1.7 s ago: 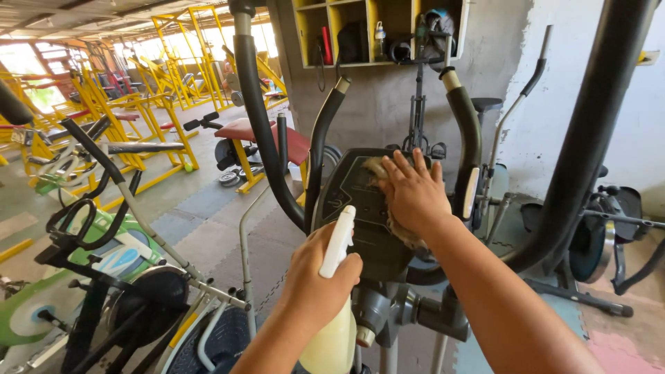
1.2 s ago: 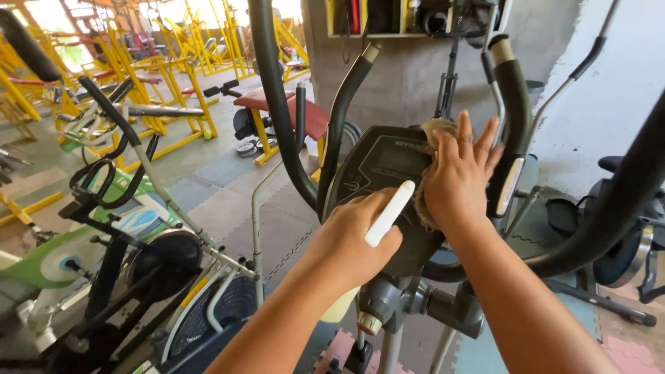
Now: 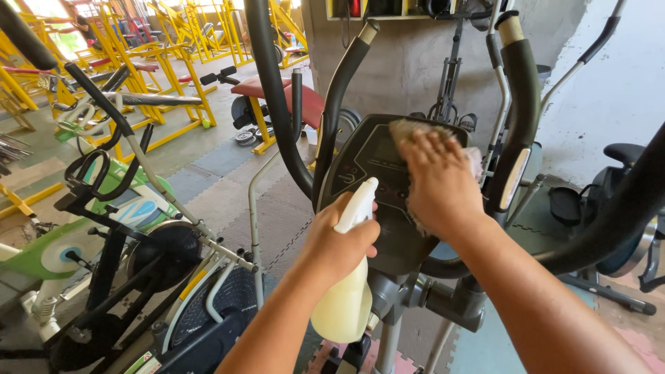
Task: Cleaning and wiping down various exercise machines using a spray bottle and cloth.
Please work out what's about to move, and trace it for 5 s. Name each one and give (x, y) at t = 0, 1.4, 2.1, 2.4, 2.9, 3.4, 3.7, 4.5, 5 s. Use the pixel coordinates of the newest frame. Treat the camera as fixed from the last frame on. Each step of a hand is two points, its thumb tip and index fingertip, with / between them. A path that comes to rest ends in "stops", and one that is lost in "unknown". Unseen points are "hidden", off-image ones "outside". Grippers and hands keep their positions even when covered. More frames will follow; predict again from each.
spray bottle with yellow liquid: (345, 272) (294, 303) (301, 299) (303, 285) (331, 279) (336, 285) (336, 289) (335, 306) (317, 319)
grey-beige cleaning cloth: (431, 161) (429, 212) (373, 128) (393, 103) (379, 172) (410, 169) (413, 141) (401, 239) (351, 211)
left hand: (372, 223)/(373, 206) (312, 251)/(307, 223) (315, 254)/(308, 230) (318, 246)/(308, 218) (348, 247)/(345, 214) (352, 264)/(351, 230) (354, 268)/(355, 237) (352, 281)/(353, 253) (337, 295)/(338, 251)
right hand: (419, 173)/(409, 137) (416, 225)/(385, 224) (374, 134)/(336, 128) (402, 109)/(392, 88) (370, 196)/(361, 175) (414, 175)/(433, 151) (416, 133)/(428, 115) (423, 232)/(407, 213) (364, 240)/(374, 203)

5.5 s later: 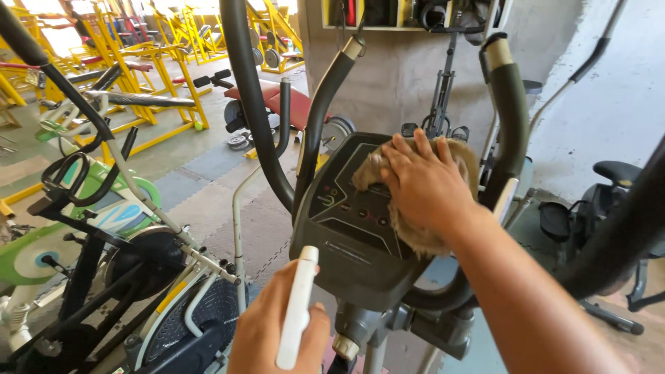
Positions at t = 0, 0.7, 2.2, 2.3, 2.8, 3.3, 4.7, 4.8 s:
spray bottle with yellow liquid: (292, 338) (286, 330) (287, 346) (286, 346) (297, 343) (314, 344) stops
grey-beige cleaning cloth: (421, 187) (371, 182) (348, 257) (345, 258) (337, 263) (407, 264) (343, 263) (347, 267)
left hand: (316, 310)/(306, 255) (296, 292)/(281, 255) (300, 320)/(292, 291) (299, 319)/(294, 290) (311, 317)/(307, 285) (327, 320)/(324, 288) stops
right hand: (387, 172)/(388, 148) (316, 215)/(300, 190) (320, 282)/(323, 276) (318, 281)/(323, 278) (338, 289)/(328, 271) (423, 289)/(417, 277) (328, 298)/(318, 279) (338, 307)/(326, 288)

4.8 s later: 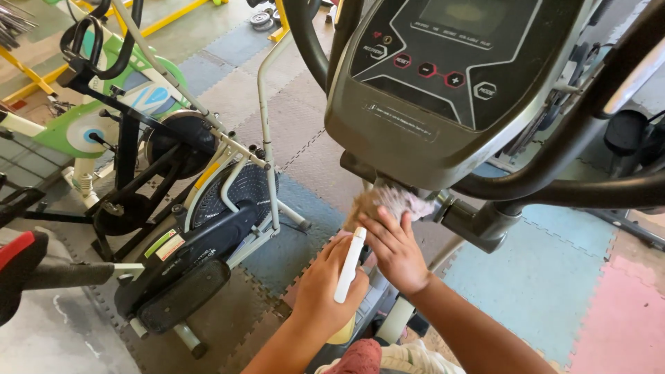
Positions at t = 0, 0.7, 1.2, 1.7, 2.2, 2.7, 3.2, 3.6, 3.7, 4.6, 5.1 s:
spray bottle with yellow liquid: (342, 293) (341, 296) (342, 298) (342, 296) (336, 296) (340, 310) (344, 298) (373, 302) (393, 296) (432, 312) (414, 323)
grey-beige cleaning cloth: (390, 206) (375, 255) (377, 254) (374, 252) (381, 286) (352, 239) (356, 256) (361, 260) (374, 257) (369, 260) (334, 232)
left hand: (360, 271)/(353, 235) (358, 274)/(352, 241) (361, 276)/(355, 241) (360, 275)/(356, 239) (351, 273)/(343, 235) (357, 293)/(368, 258) (358, 256)/(352, 242) (409, 299)/(378, 247) (413, 320)/(384, 248) (338, 230)/(353, 228) (291, 217)/(317, 207)
right hand: (375, 247)/(363, 227) (396, 219)/(375, 226) (386, 225)/(370, 221) (380, 222)/(363, 212) (368, 250)/(361, 247) (373, 276)/(362, 248) (358, 335)/(348, 275) (370, 310)/(362, 278) (385, 304)/(377, 270) (414, 298)/(416, 258) (394, 306)/(398, 265)

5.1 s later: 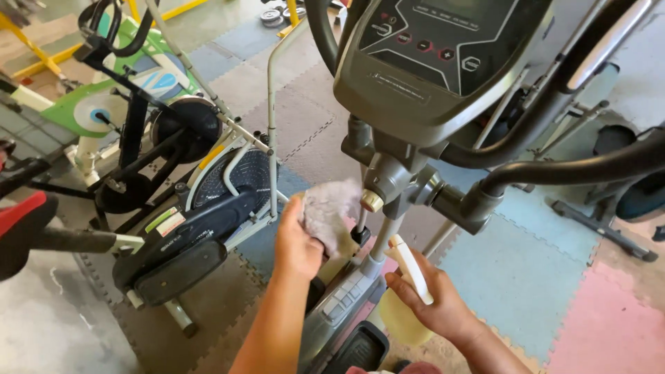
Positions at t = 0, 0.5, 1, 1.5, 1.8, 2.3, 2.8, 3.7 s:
spray bottle with yellow liquid: (409, 296) (422, 294) (422, 287) (422, 282) (435, 287) (437, 289) (434, 294) (435, 298)
grey-beige cleaning cloth: (332, 214) (316, 209) (332, 216) (359, 212) (382, 190) (372, 190) (366, 228) (379, 226)
left hand: (292, 199)/(316, 191) (297, 224)/(307, 195) (300, 202)/(328, 189) (356, 212)/(366, 201) (421, 200)/(396, 180) (368, 166)/(382, 197) (351, 197)/(375, 216) (362, 210)/(360, 213)
right hand: (391, 281)/(394, 245) (410, 283)/(414, 243) (407, 268)/(402, 233) (404, 260)/(403, 229) (421, 262)/(427, 229) (424, 264)/(427, 232) (418, 271)/(421, 240) (420, 278)/(419, 249)

